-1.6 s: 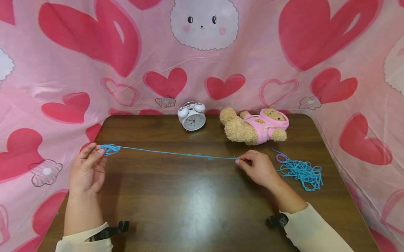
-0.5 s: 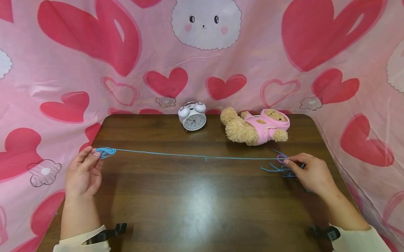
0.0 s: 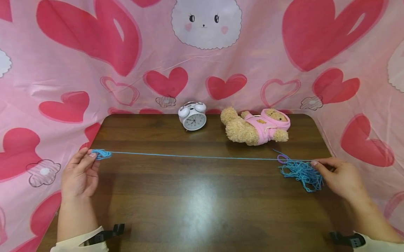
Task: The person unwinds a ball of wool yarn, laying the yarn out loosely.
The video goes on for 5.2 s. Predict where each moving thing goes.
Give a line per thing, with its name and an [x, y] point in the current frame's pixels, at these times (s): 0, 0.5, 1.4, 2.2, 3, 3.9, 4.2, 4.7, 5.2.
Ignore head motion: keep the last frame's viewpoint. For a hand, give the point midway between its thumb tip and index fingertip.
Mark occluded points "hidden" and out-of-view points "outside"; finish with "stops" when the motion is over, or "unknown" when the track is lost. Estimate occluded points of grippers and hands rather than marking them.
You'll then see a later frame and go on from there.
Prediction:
blue wool yarn: [205, 157] [208, 160] [207, 168] [206, 170] [206, 170] [197, 169] [184, 169] [173, 166] [171, 165]
left hand: [87, 152] [86, 151] [89, 151] [89, 151] [97, 150] [100, 149] [98, 148] stops
right hand: [317, 163] [338, 165] [334, 172] [304, 165] [250, 161] [201, 165] [187, 167] [175, 168] [172, 169]

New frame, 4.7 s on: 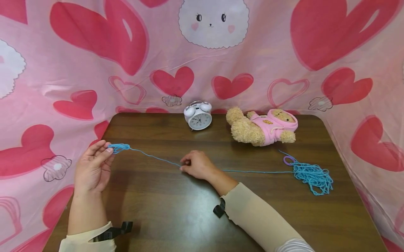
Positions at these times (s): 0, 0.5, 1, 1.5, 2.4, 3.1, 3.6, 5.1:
blue wool yarn: [178, 165] [176, 163] [189, 161] [206, 158] [210, 158] [211, 163] stops
left hand: [105, 146] [104, 146] [105, 146] [106, 146] [107, 148] [107, 147] [105, 147] [95, 148]
right hand: [179, 167] [177, 167] [191, 164] [211, 161] [245, 164] [276, 167] [298, 171] [358, 178]

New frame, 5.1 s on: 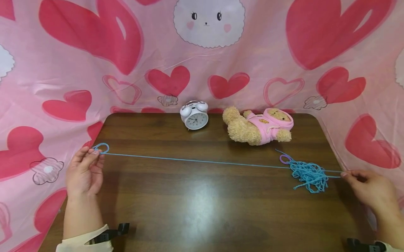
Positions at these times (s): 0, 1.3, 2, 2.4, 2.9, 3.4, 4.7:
blue wool yarn: [208, 162] [209, 170] [209, 171] [209, 172] [208, 172] [206, 171] [182, 167]
left hand: [89, 150] [96, 148] [98, 148] [98, 147] stops
right hand: [352, 175] [336, 166] [298, 159] [268, 158] [237, 159] [211, 160] [182, 170]

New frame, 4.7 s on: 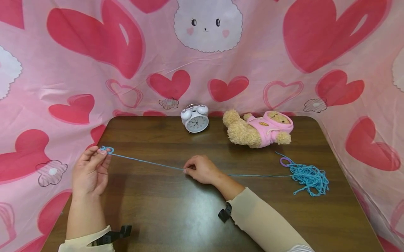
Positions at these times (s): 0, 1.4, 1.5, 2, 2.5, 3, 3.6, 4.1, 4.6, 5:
blue wool yarn: [183, 169] [209, 165] [211, 168] [214, 162] [224, 163] [242, 163] [274, 166] [307, 176] [311, 178] [310, 177]
left hand: [98, 151] [98, 152] [99, 152] [106, 151] [131, 152] [155, 151] [182, 152] [204, 154] [231, 158] [247, 161]
right hand: [183, 172] [248, 164] [253, 165] [275, 167] [300, 168] [327, 172] [351, 175] [370, 175] unknown

